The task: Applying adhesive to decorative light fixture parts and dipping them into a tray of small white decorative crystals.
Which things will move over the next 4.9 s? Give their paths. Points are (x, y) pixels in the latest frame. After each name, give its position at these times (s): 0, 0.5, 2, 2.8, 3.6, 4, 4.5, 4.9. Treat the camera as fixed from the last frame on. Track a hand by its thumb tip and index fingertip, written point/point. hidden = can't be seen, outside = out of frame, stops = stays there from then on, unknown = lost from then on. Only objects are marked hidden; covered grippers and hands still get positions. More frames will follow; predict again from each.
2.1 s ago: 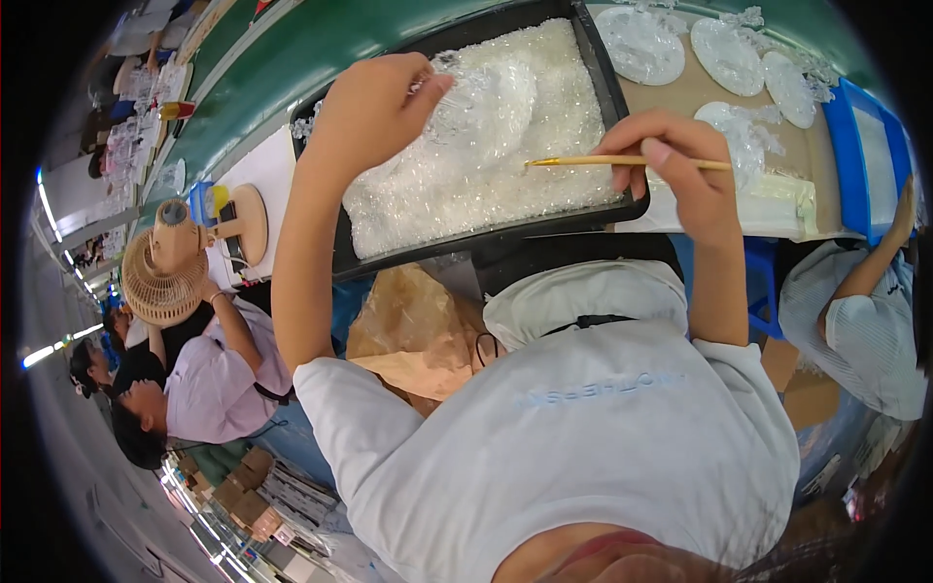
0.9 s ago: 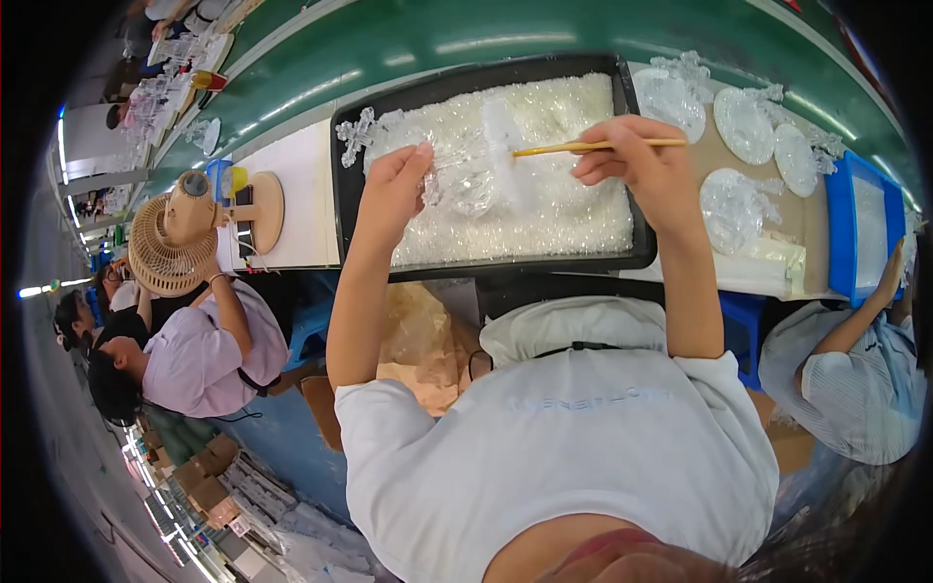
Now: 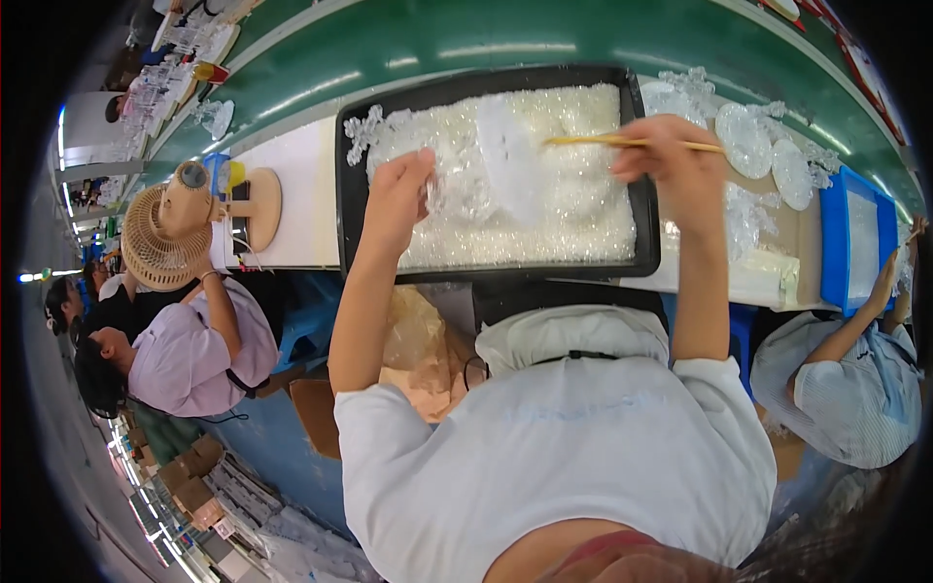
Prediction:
thin wooden brush: (630, 141) (611, 140) hidden (620, 166) (589, 189) (631, 181) (588, 168) (583, 167)
clear cross ornament on round base: (488, 166) (477, 152) (478, 152) (483, 122) (507, 142) (492, 134) (488, 153) (484, 146)
left hand: (427, 147)/(430, 177) (414, 142)/(421, 172) (410, 129)/(432, 151) (449, 183)/(456, 176) (463, 204)/(474, 194) (440, 189)/(446, 178) (404, 159)/(416, 147) (375, 169)/(411, 130)
right hand: (643, 119)/(610, 128) (622, 124)/(591, 136) (598, 144)/(506, 107) (645, 189)/(660, 171) (592, 197)/(604, 203) (632, 202)/(620, 181) (535, 168)/(537, 150) (524, 161)/(534, 151)

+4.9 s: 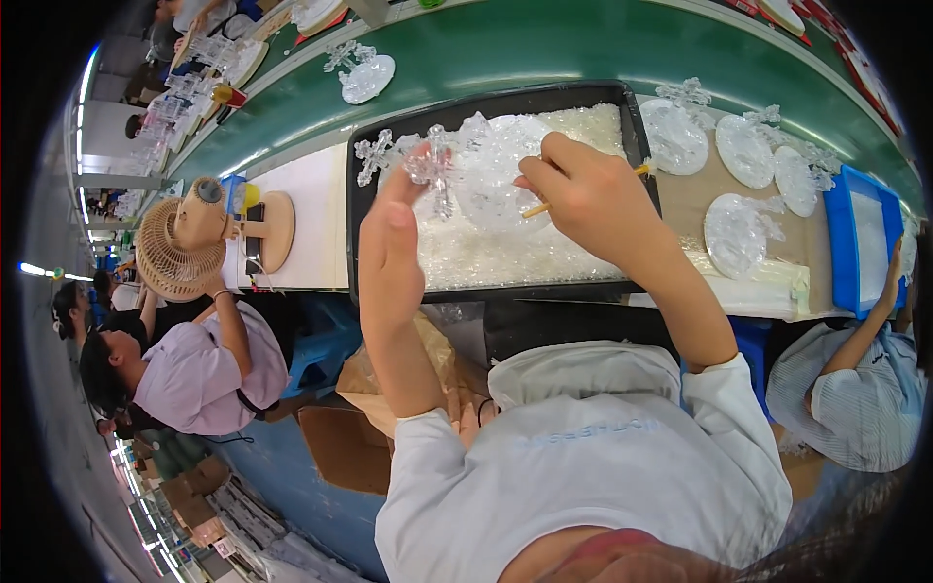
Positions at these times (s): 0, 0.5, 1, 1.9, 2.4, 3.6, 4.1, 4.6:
thin wooden brush: (586, 191) (595, 195) (574, 202) (588, 196) (592, 178) outside (621, 11) (644, 100)
clear cross ornament on round base: (488, 172) (499, 164) (463, 142) (436, 132) (388, 141) (450, 178) (441, 161) (463, 172)
clear cross ornament on round base: (364, 74) (364, 74) (364, 74) (364, 74) (364, 74) (551, 34) (512, 22) (512, 71)
left hand: (383, 192)/(419, 158) (460, 167)/(444, 153) (416, 155)/(402, 138) (407, 171)/(398, 152) (341, 142)/(339, 133) (455, 191)/(452, 164) (441, 201)/(432, 183) (466, 213)/(461, 198)
right hand: (529, 187)/(538, 177) (532, 191)/(539, 182) (547, 198)/(556, 180) (551, 187)/(559, 182) (558, 167)/(575, 166) (549, 6)/outside (600, 11)/(607, 4) (600, 81)/(596, 60)

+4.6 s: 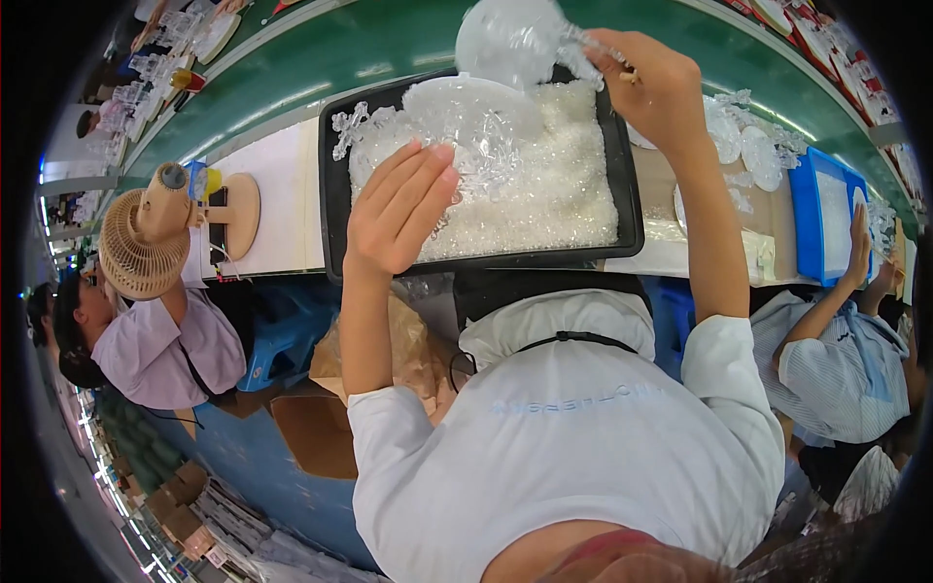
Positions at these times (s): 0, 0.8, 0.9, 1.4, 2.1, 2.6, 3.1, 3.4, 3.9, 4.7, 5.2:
thin wooden brush: (630, 77) (649, 99) (650, 93) (664, 103) (633, 153) (615, 164) (593, 160) (596, 137) (607, 130) (602, 167) (596, 144)
clear cross ornament on round base: (469, 134) (463, 141) (463, 142) (446, 133) (246, 187) (287, 205) stops
clear cross ornament on round base: (370, 138) (370, 138) (370, 138) (370, 138) (370, 138) (370, 138) (381, 137) (414, 111) (425, 122) (256, 133) (268, 148)
clear cross ornament on round base: (519, 41) (509, 45) (523, 40) (529, 42) (526, 113) (539, 126) (529, 130) (544, 88) (525, 56) (491, 105) (530, 129)
left hand: (450, 180)/(448, 164) (439, 184)/(440, 172) (439, 184)/(438, 171) (434, 183)/(426, 172) (211, 210)/(205, 209) (256, 195)/(236, 203) (358, 130)/(344, 129) (355, 170)/(347, 159) (378, 176)/(363, 166) (225, 128)/(213, 142) (315, 124)/(300, 107)
right hand: (588, 57)/(588, 38) (599, 57)/(607, 41) (600, 61)/(609, 46) (611, 70)/(623, 57) (592, 121)/(596, 102) (586, 141)/(591, 121) (571, 138)/(573, 118) (576, 114)/(580, 92) (574, 95)/(574, 72) (570, 128)/(568, 105) (551, 131)/(554, 124)

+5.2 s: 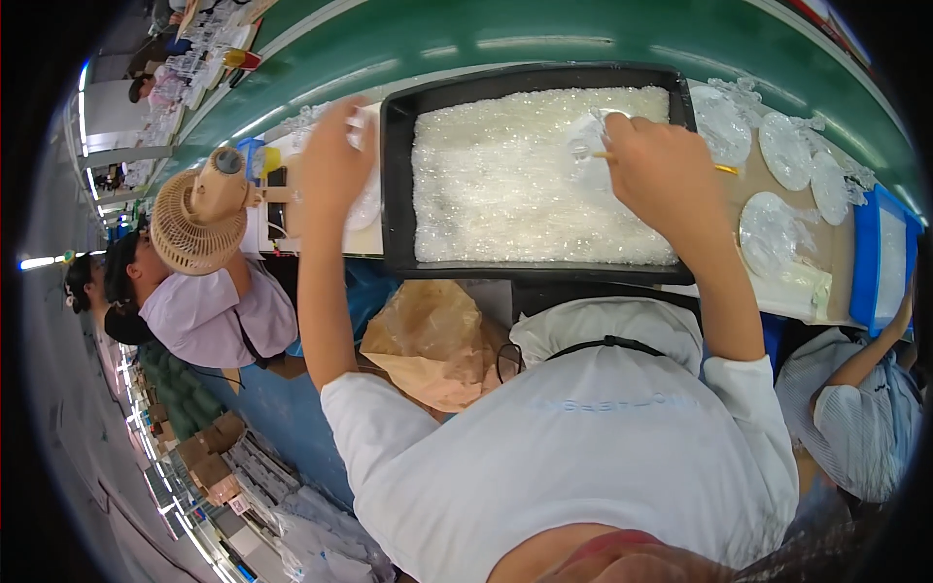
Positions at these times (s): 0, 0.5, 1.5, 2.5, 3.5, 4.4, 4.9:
thin wooden brush: (663, 162) (610, 138) (639, 171) (600, 151) (642, 120) (598, 162) (583, 144)
clear cross ornament on round base: (595, 149) (590, 166) (568, 175) (541, 158) (550, 157) (516, 159) (501, 160)
left hand: (370, 119)/(353, 101) (561, 176)/(543, 124) (552, 211)/(525, 148) (516, 225)/(490, 170) (494, 158)/(484, 136) (427, 137)/(455, 95) (442, 150)/(459, 99)
right hand: (617, 143)/(620, 136) (606, 135)/(619, 134) (597, 206)/(610, 175) (574, 179)/(533, 149) (599, 147)/(567, 129) (601, 164)/(570, 126) (566, 148)/(550, 129)

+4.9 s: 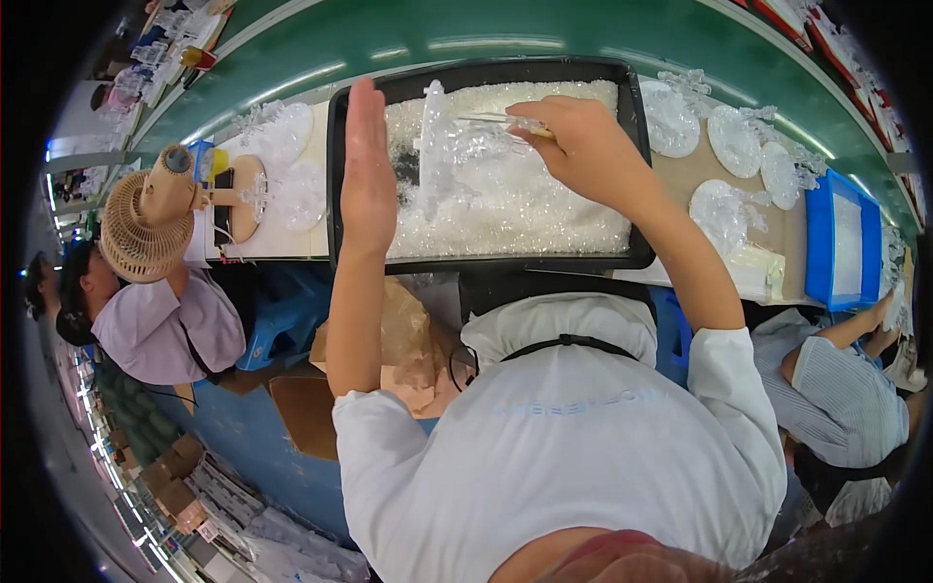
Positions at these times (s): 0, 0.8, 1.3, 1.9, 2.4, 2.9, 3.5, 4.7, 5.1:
thin wooden brush: (536, 130) (529, 131) (527, 133) (484, 130) (538, 104) (547, 44) (603, 197) (592, 188) (610, 187)
clear cross ornament on round base: (453, 146) (429, 142) (419, 146) (403, 165) (492, 136) (540, 119) (499, 92) (501, 104) (502, 102)
left hand: (396, 132)/(415, 86) (375, 122)/(384, 71) (367, 117)/(385, 60) (326, 119)/(358, 66) (316, 112)/(344, 118) (507, 93)/(503, 65) (476, 111)/(448, 83) (462, 152)/(426, 115) (459, 142)/(426, 111)
right hand: (520, 134)/(503, 115) (530, 127)/(513, 108) (509, 131)/(503, 120) (491, 133)/(484, 122) (526, 104)/(539, 85) (572, 74)/(559, 54) (629, 269)/(635, 222) (577, 226)/(605, 207) (605, 216)/(632, 202)

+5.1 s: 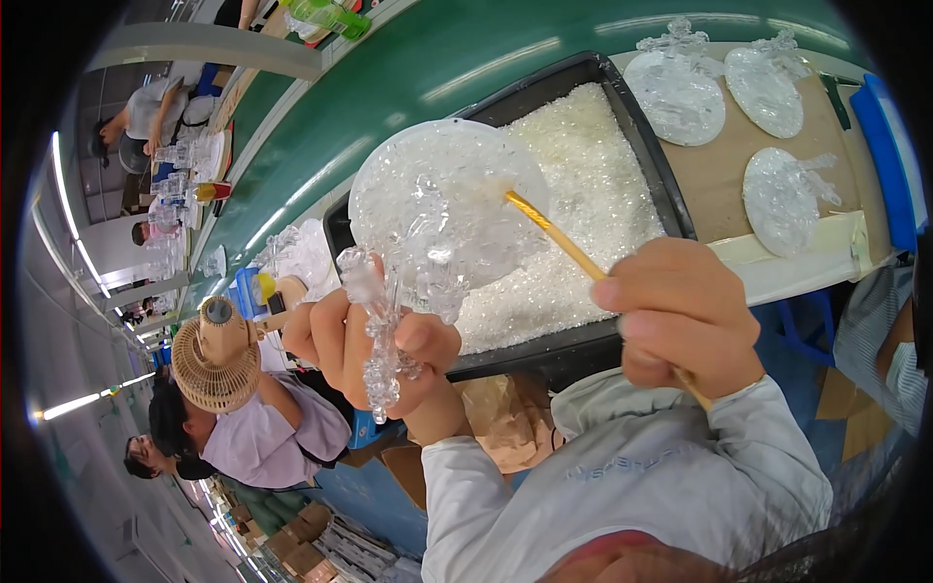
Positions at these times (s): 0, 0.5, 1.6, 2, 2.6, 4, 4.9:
thin wooden brush: (605, 284) (614, 274) (638, 297) (638, 282) (765, 399) (762, 324) (640, 259)
clear cross ornament on round base: (299, 251) (299, 251) (299, 251) (299, 251) (299, 251) (299, 251) (353, 190)
clear cross ornament on round base: (440, 219) (437, 221) (414, 254) (425, 262) (444, 165) hidden hidden
left hand: (394, 313)/(371, 262) (389, 314)/(377, 277) (446, 396)/(375, 344) (412, 337)/(406, 352) (402, 220)/(378, 185) (279, 188)/(252, 180) (272, 202)/(257, 202)
right hand: (616, 311)/(627, 317) (626, 300)/(638, 297) (699, 387)/(720, 340) (688, 387)/(704, 345) (775, 430)/(822, 477) (839, 393)/(818, 328) (672, 283)/(668, 261)

